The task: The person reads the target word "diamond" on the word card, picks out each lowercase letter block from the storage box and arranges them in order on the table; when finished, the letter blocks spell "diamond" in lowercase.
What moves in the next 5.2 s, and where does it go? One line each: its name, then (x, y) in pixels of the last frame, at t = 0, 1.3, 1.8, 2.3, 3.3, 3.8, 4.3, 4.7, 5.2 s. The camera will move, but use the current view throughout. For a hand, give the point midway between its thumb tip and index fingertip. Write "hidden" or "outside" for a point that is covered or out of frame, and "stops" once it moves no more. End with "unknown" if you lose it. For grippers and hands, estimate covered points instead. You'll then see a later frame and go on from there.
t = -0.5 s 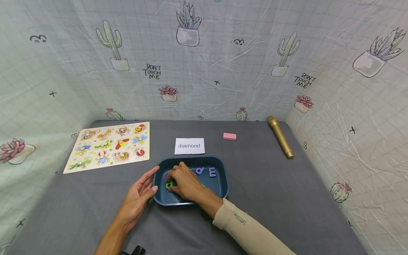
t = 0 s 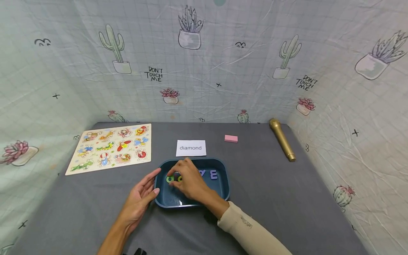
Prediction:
green letter d block: (170, 178) (220, 163) (232, 165) (233, 170) stops
right hand: (167, 181) (218, 165) (230, 166) (231, 171) (218, 163) (187, 175) (169, 178) (171, 181) (173, 181)

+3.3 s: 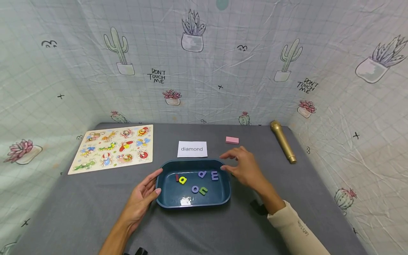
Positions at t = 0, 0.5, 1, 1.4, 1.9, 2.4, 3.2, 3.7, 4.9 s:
red letter i block: (177, 178) (177, 178) (177, 178) (177, 178) (177, 178) (177, 185) (178, 187) (177, 183) (215, 166)
right hand: (219, 164) (189, 176) (171, 178) (173, 181) (174, 182) (174, 188) (175, 189) (173, 185) (212, 168)

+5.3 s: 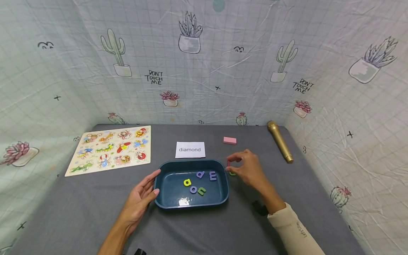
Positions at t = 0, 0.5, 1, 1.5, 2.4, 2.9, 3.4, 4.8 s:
red letter i block: (228, 164) (238, 167) (239, 171) (239, 172) hidden hidden (238, 171) (238, 171)
right hand: (226, 165) (236, 168) (236, 173) (236, 173) (218, 163) (200, 171) (184, 180) (183, 187)

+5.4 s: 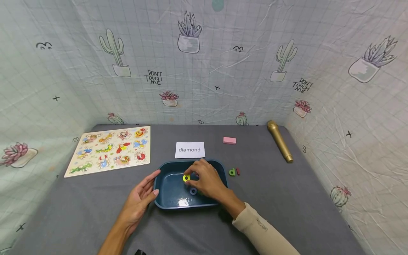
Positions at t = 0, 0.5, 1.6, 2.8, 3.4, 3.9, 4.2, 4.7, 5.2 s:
yellow letter a block: (186, 178) (197, 172) (236, 167) (244, 172) stops
right hand: (184, 181) (195, 175) (234, 169) (242, 173) (232, 165) (212, 173) (209, 176) (210, 177) (205, 178)

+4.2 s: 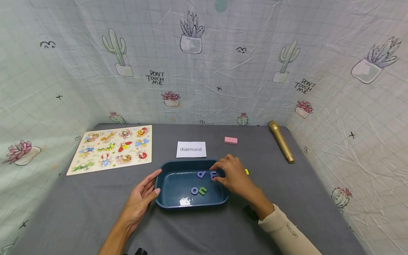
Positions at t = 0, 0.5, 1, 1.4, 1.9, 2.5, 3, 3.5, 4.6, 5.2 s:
purple letter m block: (214, 176) (213, 176) (208, 178) (208, 178) (202, 180) (199, 183) (198, 183) (198, 183) (211, 168) (229, 164)
right hand: (210, 176) (211, 177) (206, 178) (203, 179) (201, 181) (197, 182) (196, 185) (196, 184) (209, 169) (227, 166)

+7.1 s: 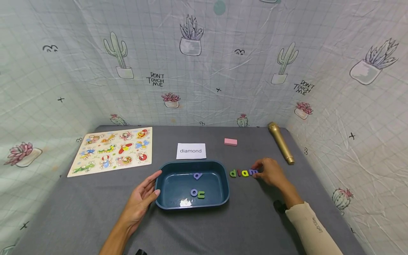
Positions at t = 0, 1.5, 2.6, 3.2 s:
right hand: (252, 174) (207, 179) (191, 192) (190, 194)

